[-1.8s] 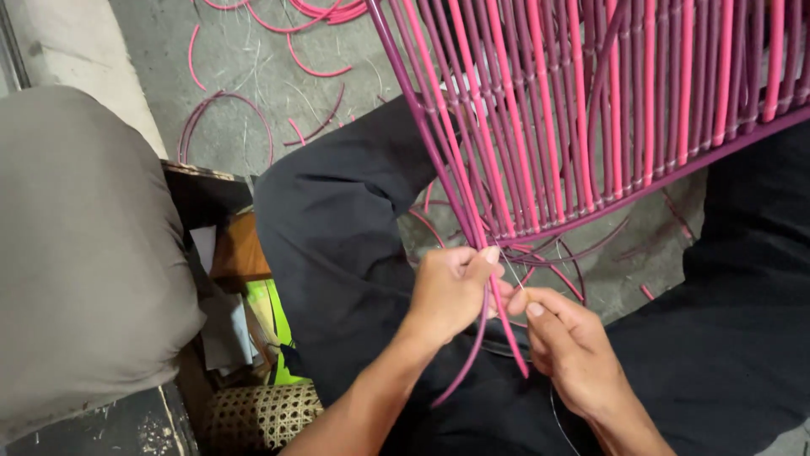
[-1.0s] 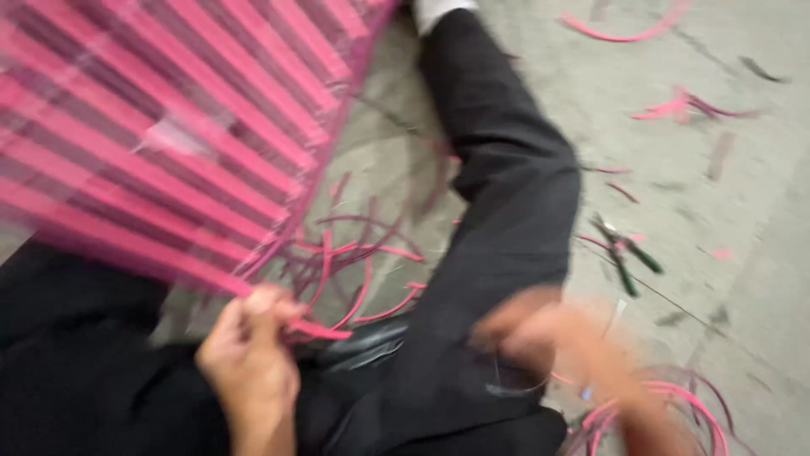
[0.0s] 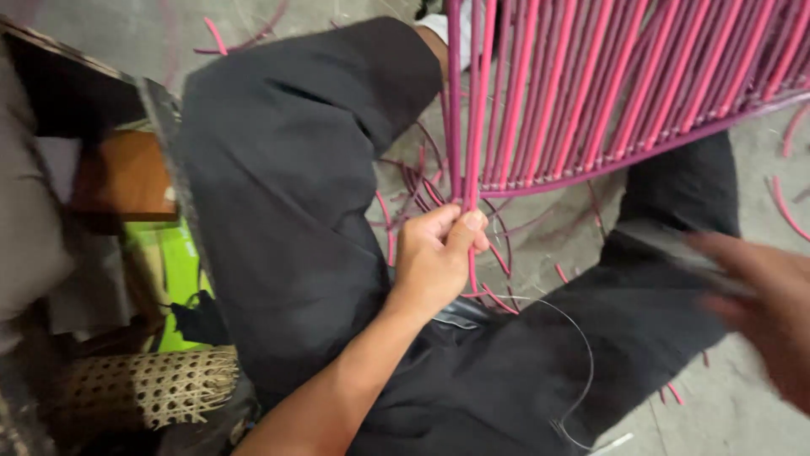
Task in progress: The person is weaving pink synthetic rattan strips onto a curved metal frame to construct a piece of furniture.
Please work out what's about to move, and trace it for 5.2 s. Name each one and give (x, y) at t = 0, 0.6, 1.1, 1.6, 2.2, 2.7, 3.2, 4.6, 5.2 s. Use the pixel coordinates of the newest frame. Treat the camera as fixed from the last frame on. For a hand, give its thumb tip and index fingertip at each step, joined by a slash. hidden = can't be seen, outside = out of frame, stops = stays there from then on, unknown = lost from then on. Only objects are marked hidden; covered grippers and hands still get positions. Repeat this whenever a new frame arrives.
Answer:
metal snips: (690, 257) (551, 207) (545, 206) (541, 209) (539, 223) (703, 223) (765, 393) stops
clear nylon binding line: (585, 342) (585, 342) (585, 342) (585, 342) (585, 342) (585, 342) (585, 342) (642, 207) (603, 308)
pink and purple rattan strip ends: (472, 260) (464, 243) (467, 246) (466, 247) (474, 258) (494, 272) (515, 315) hidden hidden
left hand: (478, 217)/(483, 234) (470, 211)/(478, 223) (474, 213)/(479, 230) (474, 216)/(479, 232) (483, 229)/(489, 245) (507, 274)/(510, 288) (521, 324)/(519, 330) (522, 87)/(542, 75) (515, 99)/(523, 86)
right hand: (673, 287)/(666, 229) (592, 234)/(583, 179) (613, 237)/(576, 176) (581, 239)/(571, 188) (576, 235)/(592, 202) (687, 219)/(704, 199) unknown

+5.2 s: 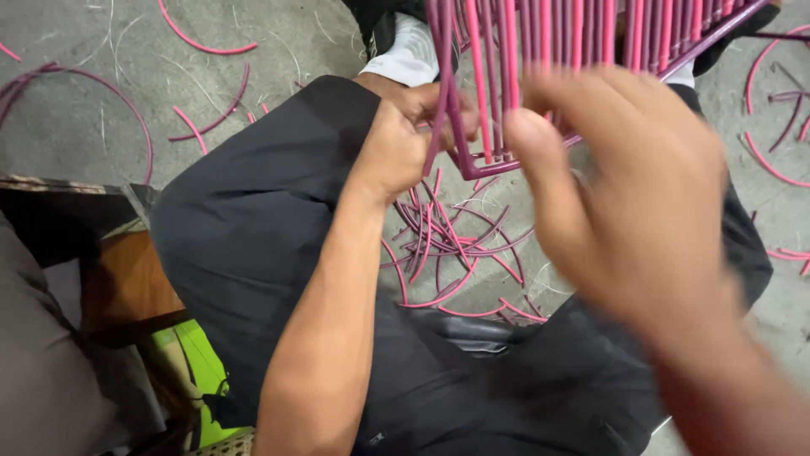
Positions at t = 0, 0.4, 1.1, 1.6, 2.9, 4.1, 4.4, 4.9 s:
clear nylon binding line: (607, 321) (601, 354) (622, 338) (613, 310) (534, 243) (651, 394) (491, 282) (466, 261)
left hand: (467, 130)/(471, 113) (460, 162)/(465, 145) (476, 205)/(488, 173) (481, 201)/(486, 181) (475, 201)/(459, 159) (636, 389)/(569, 402) (580, 402)/(549, 405) (542, 420)/(518, 415)
right hand: (506, 149)/(516, 124) (487, 196)/(469, 198) (509, 225)/(502, 220) (550, 184)/(543, 177) (501, 288)/(500, 288) unknown

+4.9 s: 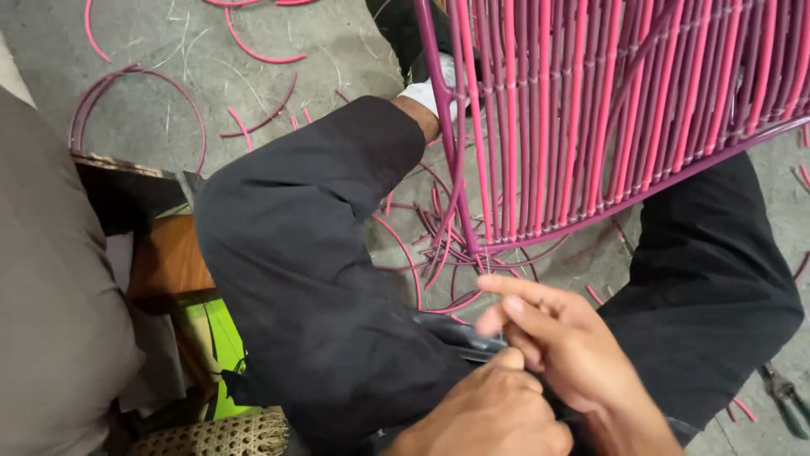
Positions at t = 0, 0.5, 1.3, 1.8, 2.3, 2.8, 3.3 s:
clear nylon binding line: (494, 285) (544, 263) (689, 263) (710, 313) (666, 315) (659, 309) (716, 335)
left hand: outside/(526, 449) (504, 250)/(489, 226) (517, 246)/(510, 196) (456, 214)/(512, 177) (479, 169)/(491, 159) (459, 230)/(486, 223) (471, 278)/(506, 224)
right hand: (523, 306)/(497, 288) (561, 274)/(532, 249) (520, 187)/(549, 185) (583, 369)/(568, 334) (526, 223)/(506, 218) (517, 265)/(517, 262) (608, 245)/(593, 238)

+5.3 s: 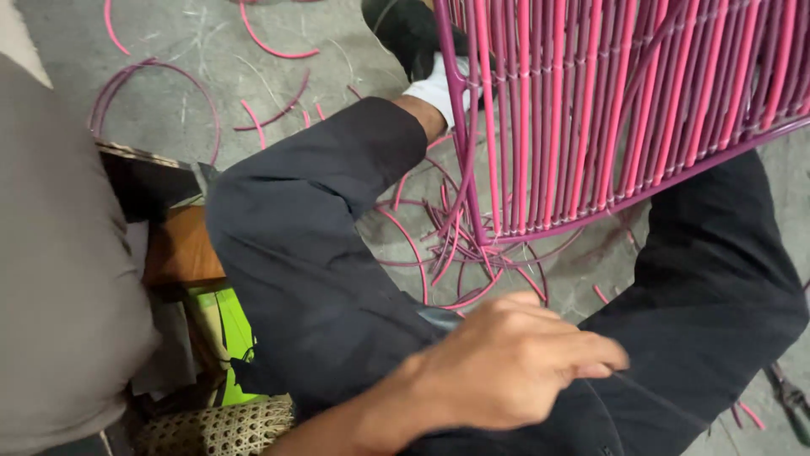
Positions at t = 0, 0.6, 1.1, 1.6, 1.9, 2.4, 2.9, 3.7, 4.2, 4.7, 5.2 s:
clear nylon binding line: (626, 380) (644, 440) (517, 314) (483, 254) (489, 254) (682, 322) (542, 267) (497, 207) (599, 361) (623, 318) (560, 279)
left hand: (598, 392)/(593, 386) (592, 436)/(603, 425) (554, 452)/(555, 440) (475, 199)/(462, 179) (504, 179)/(487, 178) (463, 195)/(481, 188) (465, 200)/(481, 193) (476, 194)/(495, 182) (491, 189)/(507, 167) (500, 211)/(514, 196) (486, 220)/(501, 225)

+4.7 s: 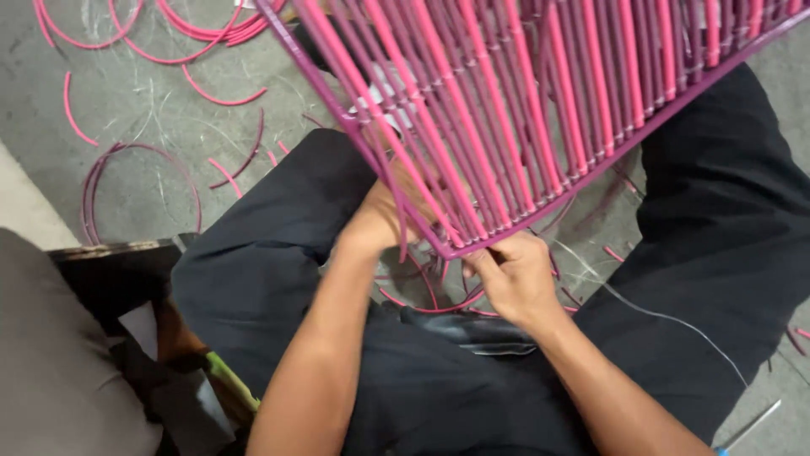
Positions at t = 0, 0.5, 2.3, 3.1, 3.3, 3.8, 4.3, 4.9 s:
clear nylon binding line: (601, 281) (526, 261) (566, 359) (629, 255) (605, 256) (525, 262) (471, 261) (477, 267)
long purple rattan strip: (390, 184) (390, 184) (390, 184) (390, 184) (390, 184) (390, 184) (373, 159) (373, 156)
left hand: (452, 206)/(461, 187) (430, 228)/(448, 227) (408, 219)/(432, 204) (422, 231)/(424, 222) (427, 233)/(426, 223) (431, 232)/(430, 223) (391, 205)/(386, 231) (407, 207)/(410, 234)
right hand: (470, 245)/(465, 251) (544, 223)/(542, 218) (699, 438)/(677, 430) outside unknown

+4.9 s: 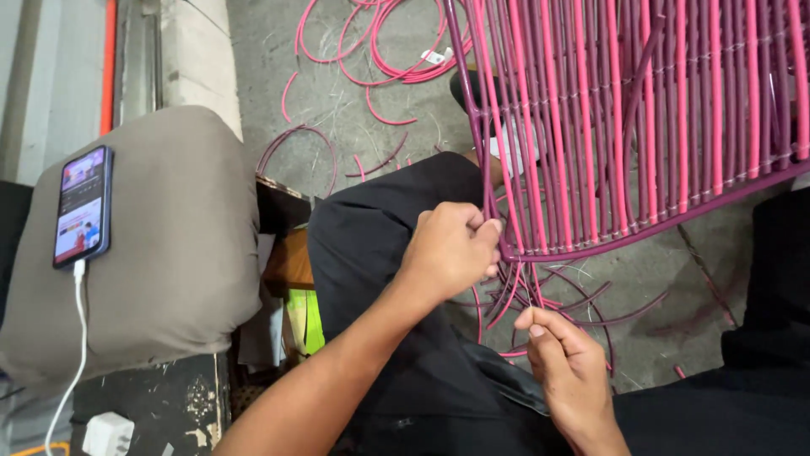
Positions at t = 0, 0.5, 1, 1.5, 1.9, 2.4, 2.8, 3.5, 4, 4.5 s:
clear nylon binding line: (528, 304) (519, 306) (529, 295) (518, 289) (563, 244) (499, 137) (546, 241) (495, 121) (497, 110) (492, 106)
long purple rattan strip: (487, 177) (487, 183) (492, 165) (502, 151) (498, 138) (488, 127) (499, 133) (500, 145) stops
left hand: (496, 219)/(489, 242) (508, 223)/(506, 269) (497, 207)/(485, 205) (506, 188)/(495, 169) (495, 187)/(491, 164) (482, 172)/(480, 154) (489, 177)/(486, 153) (499, 178)/(495, 164) (493, 173)/(490, 152) (497, 154)/(475, 138)
right hand: (532, 330)/(516, 325) (522, 335)/(508, 333) (533, 332)/(518, 327) (533, 317)/(519, 302) (506, 156)/(495, 164) (510, 140)/(490, 151) (562, 176)/(538, 183) (508, 120)/(486, 132) (509, 115)/(489, 124) (494, 116)/(506, 112)

